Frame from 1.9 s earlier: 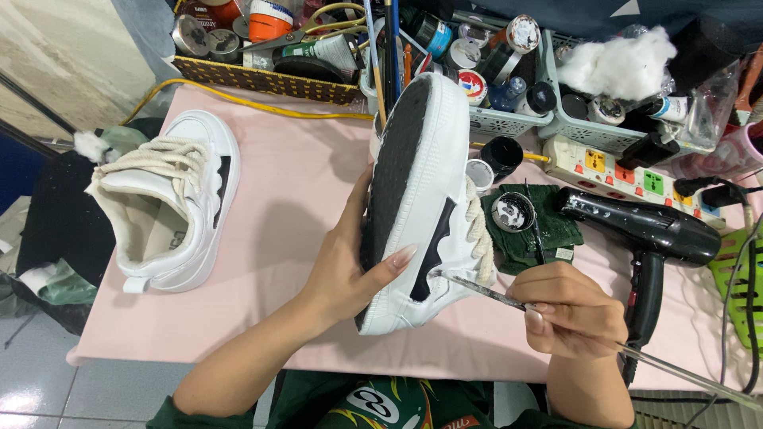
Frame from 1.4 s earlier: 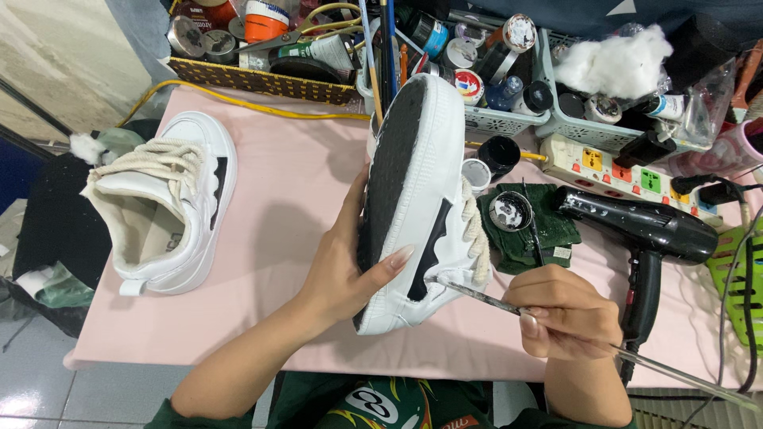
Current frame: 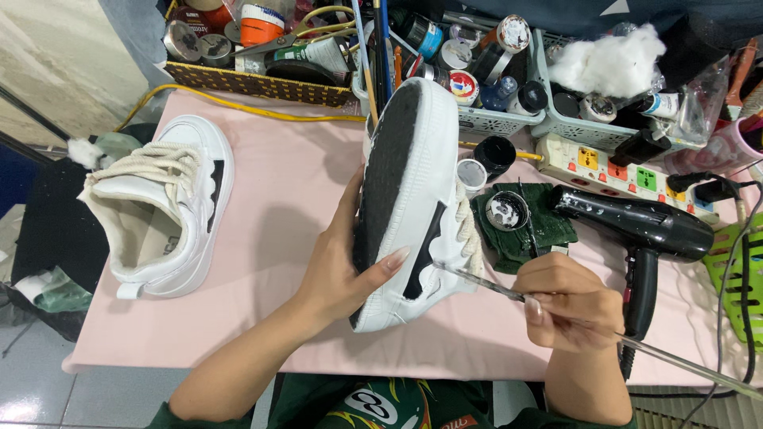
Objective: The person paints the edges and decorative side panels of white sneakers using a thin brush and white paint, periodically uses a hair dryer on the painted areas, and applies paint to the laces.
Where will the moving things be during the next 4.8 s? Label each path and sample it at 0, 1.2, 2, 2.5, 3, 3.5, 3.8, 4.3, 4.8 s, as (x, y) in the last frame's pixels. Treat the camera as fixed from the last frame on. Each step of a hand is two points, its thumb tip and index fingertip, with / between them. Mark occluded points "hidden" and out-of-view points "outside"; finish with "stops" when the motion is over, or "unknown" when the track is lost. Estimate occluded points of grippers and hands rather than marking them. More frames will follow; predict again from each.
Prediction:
thin clear-handled paintbrush: (596, 329) (603, 297) (604, 289) (602, 286) (601, 290) (602, 307) (595, 305) (561, 315) (571, 312)
left hand: (403, 255)/(359, 167) (402, 252)/(359, 169) (402, 254)/(358, 171) (398, 252)/(358, 171) (398, 253)/(357, 173) (395, 250)/(353, 167) (394, 247)/(351, 167) (386, 235)/(356, 174) (390, 237)/(358, 178)
right hand: (529, 291)/(556, 289) (513, 276)/(530, 269) (508, 268)/(530, 259) (532, 268)/(549, 262) (512, 259)/(531, 256) (527, 258)/(539, 280) (519, 257)/(537, 284) (505, 263)/(528, 275) (511, 251)/(535, 271)

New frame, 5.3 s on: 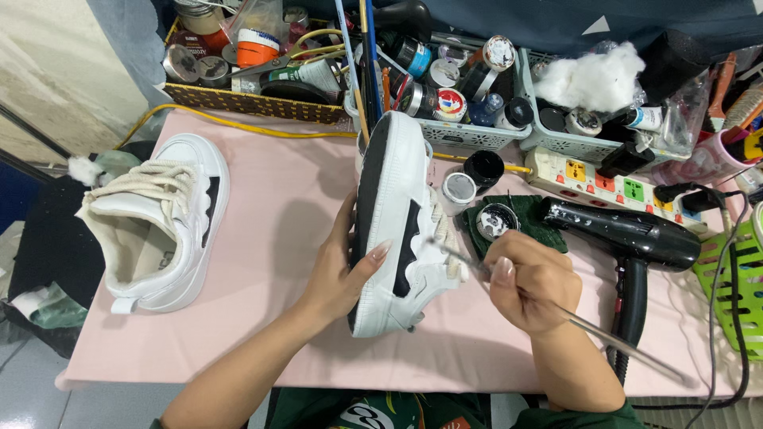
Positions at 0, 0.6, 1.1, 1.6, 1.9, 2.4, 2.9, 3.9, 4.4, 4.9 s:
thin clear-handled paintbrush: (557, 310) (655, 241) (557, 291) (649, 204) (525, 178) (505, 171) (562, 172) (550, 292) (543, 293) (513, 297)
left hand: (381, 251)/(354, 189) (360, 249)/(371, 202) (363, 255)/(374, 208) (355, 246)/(360, 211) (362, 251)/(366, 206) (368, 252)/(366, 201) (372, 245)/(371, 198) stops
right hand: (490, 254)/(509, 272) (640, 225)/(655, 227) (498, 252)/(517, 250) (607, 186)/(627, 183) (494, 181)/(504, 186) (494, 165)/(505, 167) (574, 148)/(581, 168) (498, 237)/(514, 250) (495, 238)/(513, 255) (471, 262)/(493, 276)

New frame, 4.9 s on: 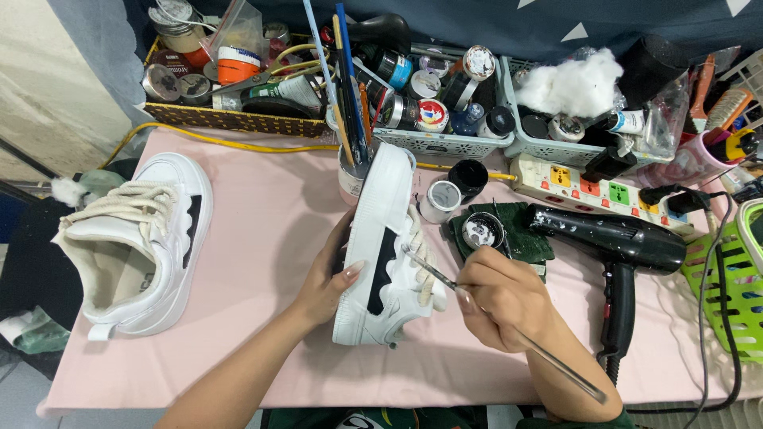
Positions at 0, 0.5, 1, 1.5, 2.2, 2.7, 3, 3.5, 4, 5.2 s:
white sneaker with black side panel: (384, 249) (381, 247) (381, 244) (381, 245) (382, 242) (379, 242) (375, 238) (375, 237) (372, 235) (296, 281)
thin clear-handled paintbrush: (501, 319) (487, 310) (485, 313) (481, 310) (483, 305) (487, 312) (493, 312) (520, 303) (603, 242) (412, 231)
left hand: (358, 269)/(354, 211) (357, 263)/(352, 211) (358, 259)/(349, 207) (357, 259)/(349, 209) (362, 254)/(344, 207) (359, 255)/(339, 206) (358, 253)/(334, 201) (359, 259)/(335, 201) (342, 265)/(336, 210) (287, 340)/(284, 303)
right hand: (458, 282)/(479, 298) (451, 279)/(468, 285) (449, 288)/(465, 287) (447, 289)/(468, 290) (451, 282)/(473, 289) (451, 293)/(468, 294) (459, 299)/(471, 298) (476, 290)/(492, 291) (606, 221)/(603, 233) (361, 250)/(400, 240)

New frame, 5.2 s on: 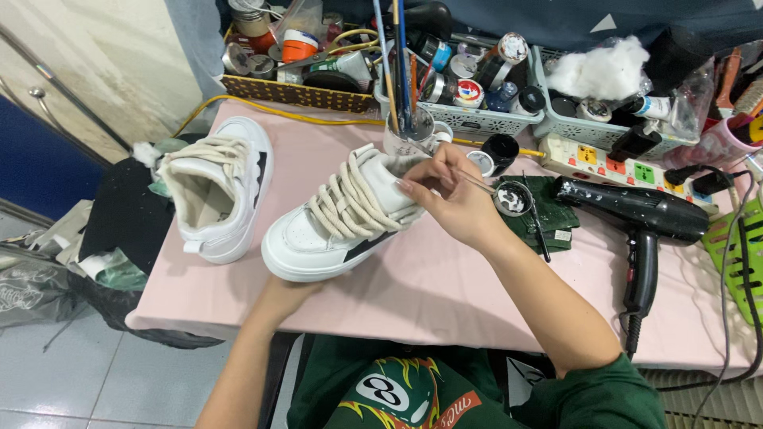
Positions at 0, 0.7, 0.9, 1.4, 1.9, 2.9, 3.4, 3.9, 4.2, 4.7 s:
white sneaker with black side panel: (346, 217) (362, 227) (370, 225) (382, 223) (388, 218) (394, 205) stops
thin clear-handled paintbrush: (453, 169) (450, 184) (527, 173) (600, 194) (493, 146) (552, 199) (642, 310) (564, 273) (604, 228) (603, 229)
small white paint jar: (479, 164) (479, 164) (479, 164) (479, 164) (475, 167) (482, 233) (486, 216) (484, 215) (482, 209) (492, 203)
left hand: (330, 276)/(327, 248) (365, 238)/(373, 212) (373, 232)/(384, 207) (382, 228)/(385, 207) (389, 226)/(392, 206) (463, 258)/(478, 202) (468, 243)/(494, 187) (466, 242)/(495, 187) (469, 238)/(489, 182) (475, 225)/(500, 175)
right hand: (407, 185)/(442, 177) (426, 193)/(454, 192) (509, 184)/(525, 199) (614, 192)/(580, 181) (466, 188)/(489, 151) (473, 270)/(529, 253) (634, 305)/(641, 290) (529, 255)/(536, 242) (606, 218)/(589, 224) (629, 224)/(613, 233)

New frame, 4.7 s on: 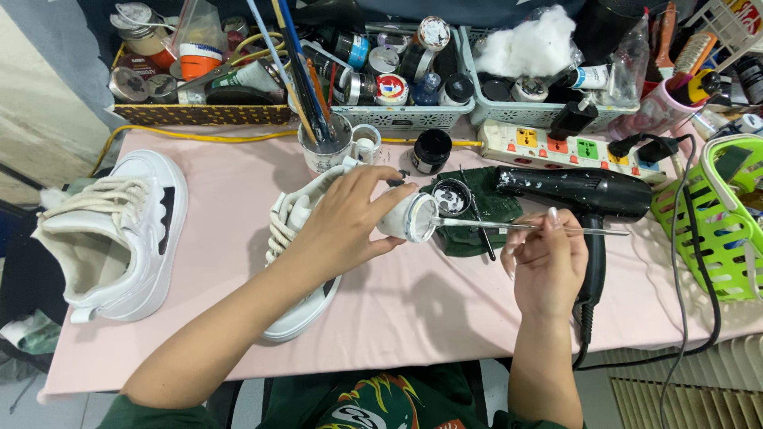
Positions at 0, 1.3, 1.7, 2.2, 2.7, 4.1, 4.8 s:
white sneaker with black side panel: (298, 241) (299, 259) (295, 257) (293, 256) (294, 258) (296, 264) (303, 257)
thin clear-handled paintbrush: (531, 226) (453, 278) (412, 286) (406, 287) (414, 298) (456, 283) (417, 290)
left hand: (397, 242)/(410, 187) (309, 268)/(303, 243) (311, 254)/(306, 240) (311, 253)/(306, 238) (309, 253)/(307, 238) (308, 262)/(300, 253) (309, 260)/(319, 239)
right hand: (555, 218)/(540, 229) (447, 279)/(455, 274) (398, 285)/(406, 279) (389, 288)/(392, 280) (399, 296)/(399, 294) (442, 277)/(455, 273) (404, 284)/(416, 281)

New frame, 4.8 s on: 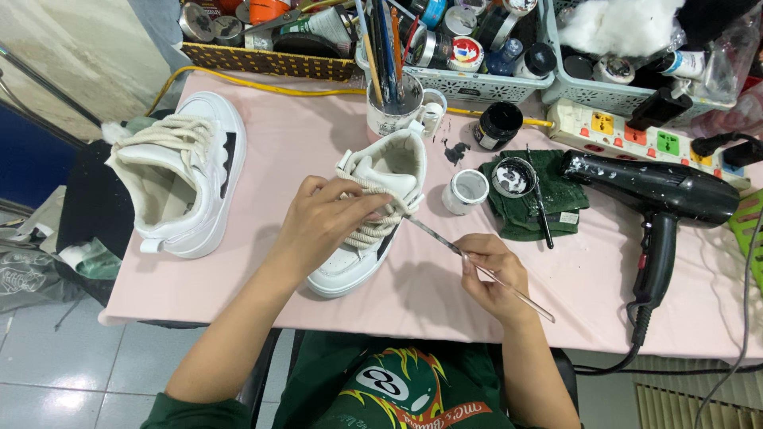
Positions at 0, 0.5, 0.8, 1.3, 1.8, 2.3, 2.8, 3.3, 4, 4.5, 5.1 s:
thin clear-handled paintbrush: (477, 266) (481, 262) (546, 246) (508, 191) (490, 222) (582, 225) (598, 237) (583, 240) (571, 242) (577, 243) (525, 194)
left hand: (372, 220)/(386, 199) (377, 219)/(384, 196) (379, 229)/(382, 211) (374, 236)/(382, 216) (376, 236)/(384, 214) (365, 209)/(357, 194) (344, 236)/(340, 219) (340, 244)/(345, 225) (350, 240)/(355, 227) (351, 213)/(348, 203) (350, 214)/(346, 204)
right hand: (462, 258)/(479, 256) (464, 255)/(479, 253) (537, 238)/(544, 239) (473, 182)/(486, 192) (472, 203)/(486, 213) (595, 210)/(593, 223) (610, 223)/(609, 236) (588, 225)/(591, 238) (577, 230)/(580, 239) (588, 232)/(590, 242) (507, 188)/(512, 185)

